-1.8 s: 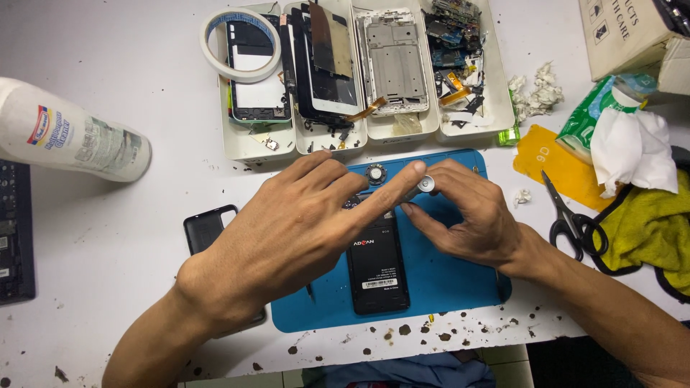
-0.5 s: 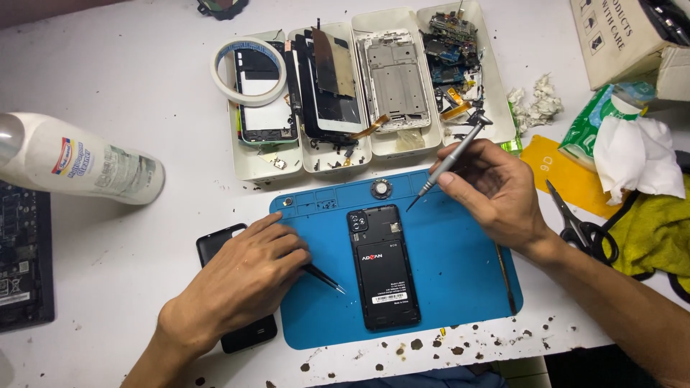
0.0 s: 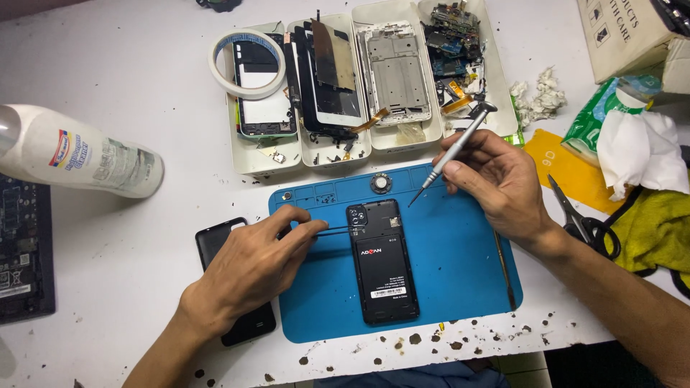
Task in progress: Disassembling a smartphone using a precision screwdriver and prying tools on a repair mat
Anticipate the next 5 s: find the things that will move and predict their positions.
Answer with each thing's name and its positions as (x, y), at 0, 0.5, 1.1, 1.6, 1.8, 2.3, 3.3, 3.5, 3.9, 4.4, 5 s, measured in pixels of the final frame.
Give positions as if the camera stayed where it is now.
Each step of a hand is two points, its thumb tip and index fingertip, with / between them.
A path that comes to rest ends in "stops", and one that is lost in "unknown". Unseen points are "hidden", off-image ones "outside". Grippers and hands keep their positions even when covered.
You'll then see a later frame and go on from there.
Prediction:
silver precision screwdriver: (452, 154) (452, 158) (430, 195) (427, 200) (426, 201) (426, 201) (425, 201) (426, 201) (436, 186) (437, 182) (439, 178)
black tweezers: (320, 232) (321, 229) (329, 235) (329, 236) (329, 235) (330, 236) (330, 236) (330, 236) (317, 225) (295, 203) (297, 201)
left hand: (308, 239)/(322, 223) (310, 236)/(313, 223) (326, 242)/(326, 231) (325, 243)/(327, 231) (326, 243)/(328, 231) (326, 243)/(326, 233) (324, 241)/(326, 234) (324, 241)/(326, 235) (311, 229)/(312, 224) (284, 207)/(283, 201) (285, 207)/(285, 198)
right hand: (447, 169)/(441, 144) (444, 174)/(441, 149) (421, 211)/(420, 189) (416, 216)/(415, 194) (417, 218)/(414, 194) (416, 217)/(415, 196) (417, 218)/(414, 196) (416, 217)/(415, 196) (426, 203)/(424, 181) (428, 197)/(426, 176) (429, 195)/(429, 172)

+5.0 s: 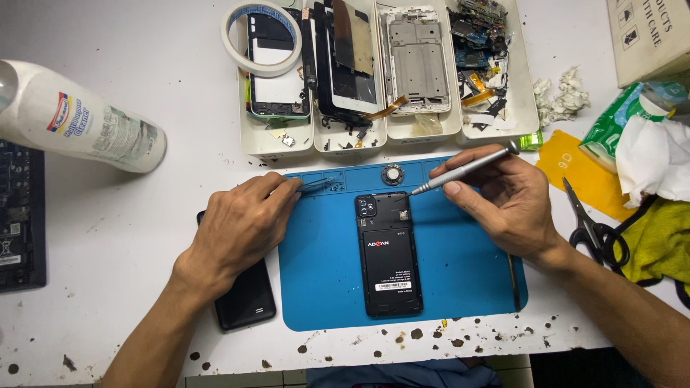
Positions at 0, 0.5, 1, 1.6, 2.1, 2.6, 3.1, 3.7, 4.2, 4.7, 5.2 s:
silver precision screwdriver: (458, 172) (466, 169) (444, 162) (465, 181) (461, 186) (458, 188) (453, 181) (445, 197) (440, 198) (434, 195) (427, 192)
black tweezers: (307, 186) (329, 228) (331, 275) hidden hidden hidden hidden (302, 289) stops
left hand: (294, 192)/(294, 183) (309, 228)/(320, 220) (332, 259)/(310, 264) (315, 280)/(309, 271) (309, 282)/(314, 269) (308, 284)/(312, 269) (309, 282)/(314, 266) (354, 239)/(359, 211) (378, 209)/(390, 186) stops
right hand: (447, 190)/(448, 166) (465, 172)/(456, 163) (468, 182)/(455, 170) (442, 196)/(443, 194) (439, 199)/(437, 193) (436, 201)/(434, 196) (445, 182)/(426, 182) (431, 193)/(429, 181) (421, 193)/(419, 185) (416, 190)/(415, 185) (416, 188)/(415, 182)

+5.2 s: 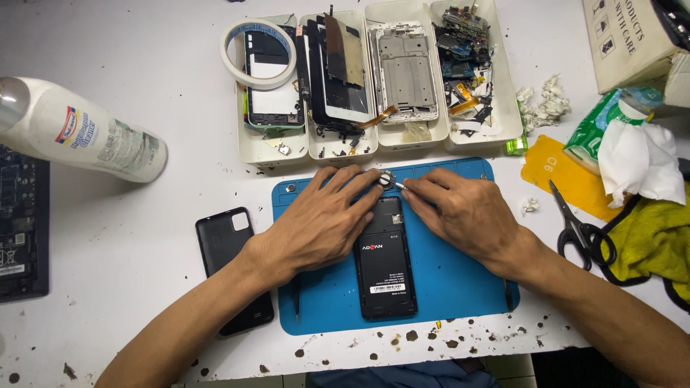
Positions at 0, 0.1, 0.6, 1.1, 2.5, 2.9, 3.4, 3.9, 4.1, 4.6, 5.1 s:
silver precision screwdriver: (418, 195) (418, 194) (427, 197) (421, 194) (424, 192) (453, 183) (430, 194) (428, 192) (427, 193) (436, 211) (427, 222)
left hand: (369, 213)/(383, 189) (369, 211)/(384, 188) (369, 212)/(384, 190) (369, 210)/(384, 189) (366, 210)/(385, 189) (366, 210)/(385, 188) (366, 210)/(384, 189) (362, 209)/(383, 190) (350, 207)/(383, 190) (350, 208)/(382, 190) (370, 252)/(352, 199)
right hand: (407, 192)/(406, 185) (407, 191)/(405, 184) (413, 194)/(412, 185) (407, 188)/(406, 183) (413, 189)/(409, 183) (434, 182)/(431, 169) (412, 188)/(410, 184) (413, 189)/(409, 181) (412, 187)/(408, 183) (408, 236)/(403, 191) (402, 256)/(398, 191)

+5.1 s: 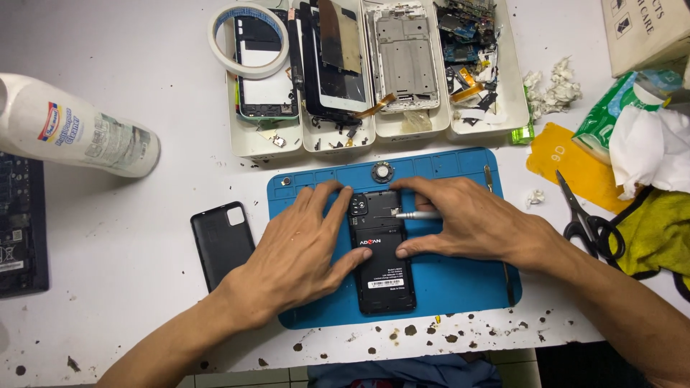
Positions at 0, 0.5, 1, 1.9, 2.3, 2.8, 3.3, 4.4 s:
silver precision screwdriver: (426, 216) (425, 223) (435, 208) (437, 196) (438, 196) (438, 197) (437, 196) (428, 214)
black Advan smartphone without back cover: (382, 252) (383, 256) (382, 256) (381, 259) (382, 259) (381, 258) (380, 258) (371, 238)
left hand: (366, 248)/(348, 192) (361, 248)/(357, 194) (354, 242)/(357, 197) (339, 235)/(355, 198) (338, 234)/(355, 199) (339, 236)/(355, 200) (339, 234)/(355, 199) (346, 231)/(349, 174)
right hand: (400, 251)/(396, 183) (405, 267)/(401, 197) (414, 218)/(405, 194) (417, 205)/(407, 192) (417, 206)/(407, 193) (414, 213)/(406, 192) (412, 214)/(405, 192) (403, 224)/(390, 207)

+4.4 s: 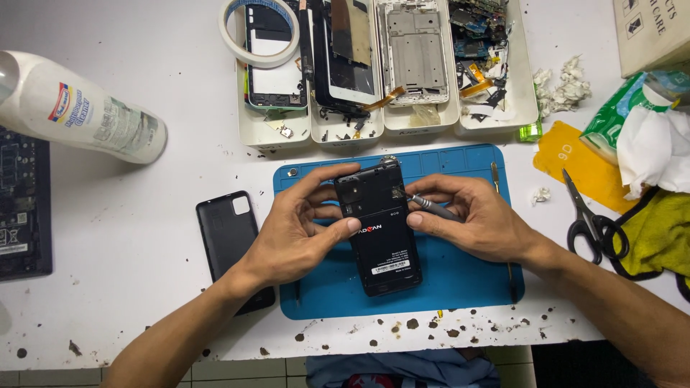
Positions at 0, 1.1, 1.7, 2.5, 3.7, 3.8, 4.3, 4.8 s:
silver precision screwdriver: (436, 208) (445, 202) (465, 190) (460, 202) (468, 162) (487, 161) (466, 210) (486, 189)
black Advan smartphone without back cover: (378, 230) (376, 234) (392, 225) (392, 246) (406, 212) (387, 197) (344, 162) (377, 202)
left hand: (353, 222)/(358, 165) (356, 217)/(352, 172) (374, 247)/(380, 205) (371, 233)/(383, 213) (368, 253)/(371, 192) (354, 242)/(357, 183) (324, 217)/(302, 158) (352, 246)/(342, 190)
right hand: (410, 217)/(397, 200) (418, 208)/(404, 183) (442, 198)/(427, 191) (436, 214)/(429, 208) (461, 154)/(446, 173) (457, 162)/(457, 172) (461, 249)/(473, 228) (478, 225)/(480, 216)

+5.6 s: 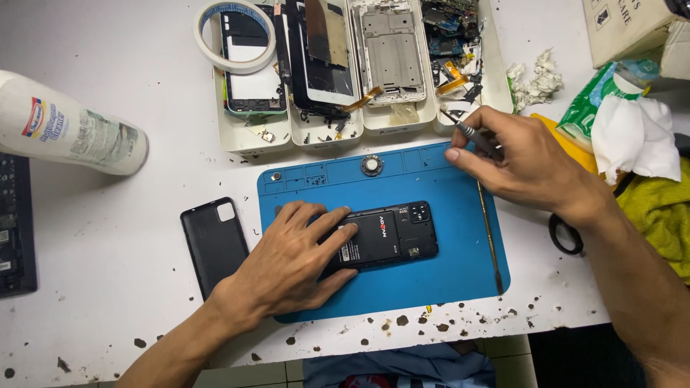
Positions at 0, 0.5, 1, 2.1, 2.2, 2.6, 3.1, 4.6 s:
silver precision screwdriver: (475, 138) (434, 167) (435, 166) (384, 182) (384, 182) (378, 189) (371, 199) (373, 192)
left hand: (355, 273)/(353, 227) (352, 273)/(350, 219) (356, 273)/(354, 227) (333, 272)/(330, 237) (332, 272)/(329, 237) (333, 272)/(330, 237) (331, 250)/(326, 227) (314, 228)/(329, 221)
right hand: (451, 157)/(458, 147) (444, 179)/(444, 168) (429, 181)/(417, 176) (373, 199)/(371, 187) (373, 200)/(371, 189) (366, 208)/(362, 198) (357, 216)/(361, 207) (358, 207)/(354, 202)

